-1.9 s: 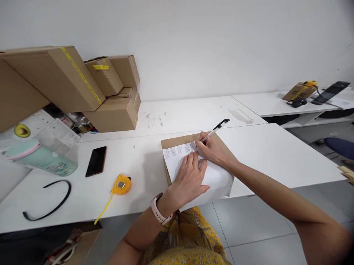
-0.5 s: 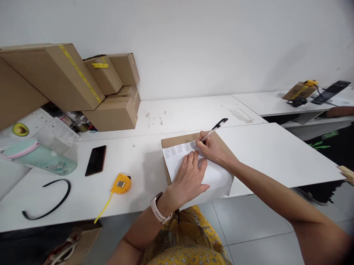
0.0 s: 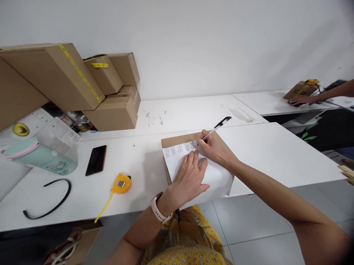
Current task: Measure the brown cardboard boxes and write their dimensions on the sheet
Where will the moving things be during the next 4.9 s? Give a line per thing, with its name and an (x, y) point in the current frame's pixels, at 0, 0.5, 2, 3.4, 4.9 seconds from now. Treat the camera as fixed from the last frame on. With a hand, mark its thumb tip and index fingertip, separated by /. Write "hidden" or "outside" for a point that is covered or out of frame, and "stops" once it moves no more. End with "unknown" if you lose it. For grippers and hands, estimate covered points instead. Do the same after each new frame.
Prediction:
white paper sheet with notes: (199, 173) (199, 174) (254, 176) (270, 200) (270, 200)
pen with black cap: (215, 129) (215, 129) (262, 170) (241, 182) (241, 182)
yellow tape measure: (122, 184) (122, 184) (124, 183) (186, 198) (145, 165)
left hand: (208, 185)/(204, 160) (208, 185)/(204, 160) (132, 189)/(126, 178) (186, 204)/(185, 179) (145, 167)/(154, 155)
right hand: (198, 141)/(203, 143) (198, 142)/(203, 143) (258, 167)/(266, 170) (220, 171)/(224, 182) (219, 142)/(224, 150)

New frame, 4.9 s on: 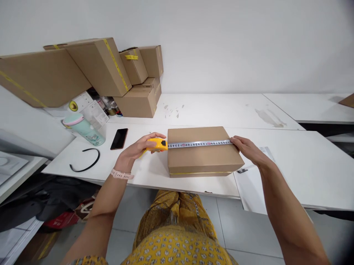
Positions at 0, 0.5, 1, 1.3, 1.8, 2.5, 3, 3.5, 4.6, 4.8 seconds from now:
yellow tape measure: (157, 145) (219, 197) (221, 196) (221, 196) (219, 198) (161, 184) (169, 181) (185, 206) (184, 209) (181, 211)
left hand: (157, 145)/(166, 138) (232, 209)/(222, 186) (237, 203)/(223, 187) (237, 205)/(222, 187) (235, 203)/(222, 188) (161, 194)/(161, 169) (173, 200)/(175, 163) (190, 233)/(195, 195) (189, 235)/(193, 200) (183, 241)/(190, 198)
right hand: (232, 137)/(235, 147) (198, 120)/(206, 126) (195, 124)/(203, 129) (197, 124)/(202, 129) (200, 125)/(200, 130) (236, 158)/(230, 147) (227, 132)/(218, 130) (218, 134)/(214, 133) (213, 133)/(200, 126) (207, 135)/(204, 123)

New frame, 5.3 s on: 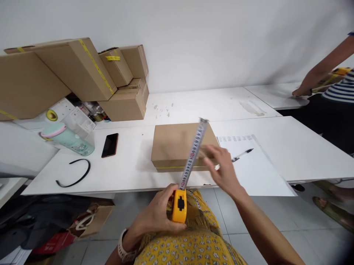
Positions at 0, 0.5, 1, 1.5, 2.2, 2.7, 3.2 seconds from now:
white paper sheet with notes: (253, 165) (253, 165) (253, 165) (257, 161) (245, 163) (250, 157) (240, 161)
pen with black cap: (242, 155) (242, 155) (240, 153) (243, 149) (288, 151) (287, 147) (285, 133)
yellow tape measure: (179, 206) (182, 202) (134, 170) (137, 164) stops
left hand: (184, 228)/(184, 189) (181, 220)/(177, 176) (140, 172)/(128, 158) (141, 165)/(133, 157) (142, 164)/(132, 156) (162, 154)/(163, 145) (169, 155)/(168, 141)
right hand: (207, 157)/(204, 143) (203, 190)/(198, 188) (233, 148)/(241, 147) (245, 155)/(239, 152) (262, 155)/(271, 156) (266, 148)/(269, 150) (254, 140)/(269, 148)

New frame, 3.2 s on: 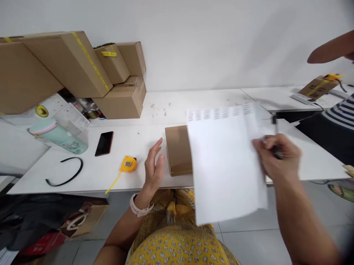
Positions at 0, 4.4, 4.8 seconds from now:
white paper sheet with notes: (227, 163) (190, 130) (191, 131)
pen with black cap: (275, 135) (216, 117) (215, 117)
left hand: (163, 155)/(163, 141) (210, 167)/(206, 143) (210, 167)/(207, 143)
right hand: (247, 142)/(261, 150) (198, 126)/(203, 128) (198, 126)/(203, 128)

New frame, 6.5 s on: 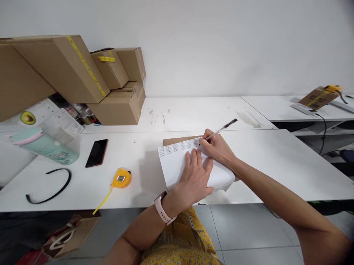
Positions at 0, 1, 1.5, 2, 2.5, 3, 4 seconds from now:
white paper sheet with notes: (195, 168) (195, 168) (195, 168) (195, 168) (195, 168) (195, 173) (304, 180)
pen with black cap: (219, 131) (220, 131) (220, 130) (221, 129) (221, 129) (267, 164) outside
left hand: (213, 187)/(209, 158) (213, 187)/(209, 158) (213, 187)/(209, 158) (213, 187)/(208, 158) (213, 187)/(209, 159) (216, 189)/(209, 159) (173, 175)/(165, 156)
right hand: (201, 140)/(206, 143) (202, 140)/(207, 141) (202, 141)/(207, 141) (203, 139)/(207, 142) (204, 140)/(207, 142) (259, 139)/(250, 138) (329, 182)/(347, 198)

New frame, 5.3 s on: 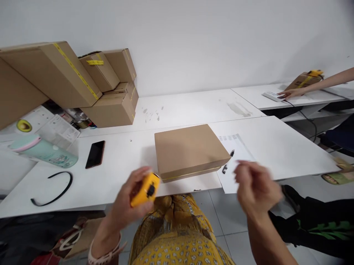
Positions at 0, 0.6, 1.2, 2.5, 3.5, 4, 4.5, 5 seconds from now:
brown cardboard box with yellow tape: (189, 151) (189, 151) (189, 151) (189, 151) (189, 151) (189, 151) (184, 153) (182, 147)
yellow tape measure: (145, 190) (180, 202) (134, 158) (138, 152) (212, 214) (195, 213) (142, 201) (164, 203)
left hand: (150, 195)/(148, 169) (185, 225)/(188, 174) (140, 157)/(145, 148) (143, 155)/(149, 142) (226, 208)/(211, 194) (207, 218)/(201, 193) (145, 203)/(147, 181) (172, 215)/(171, 181)

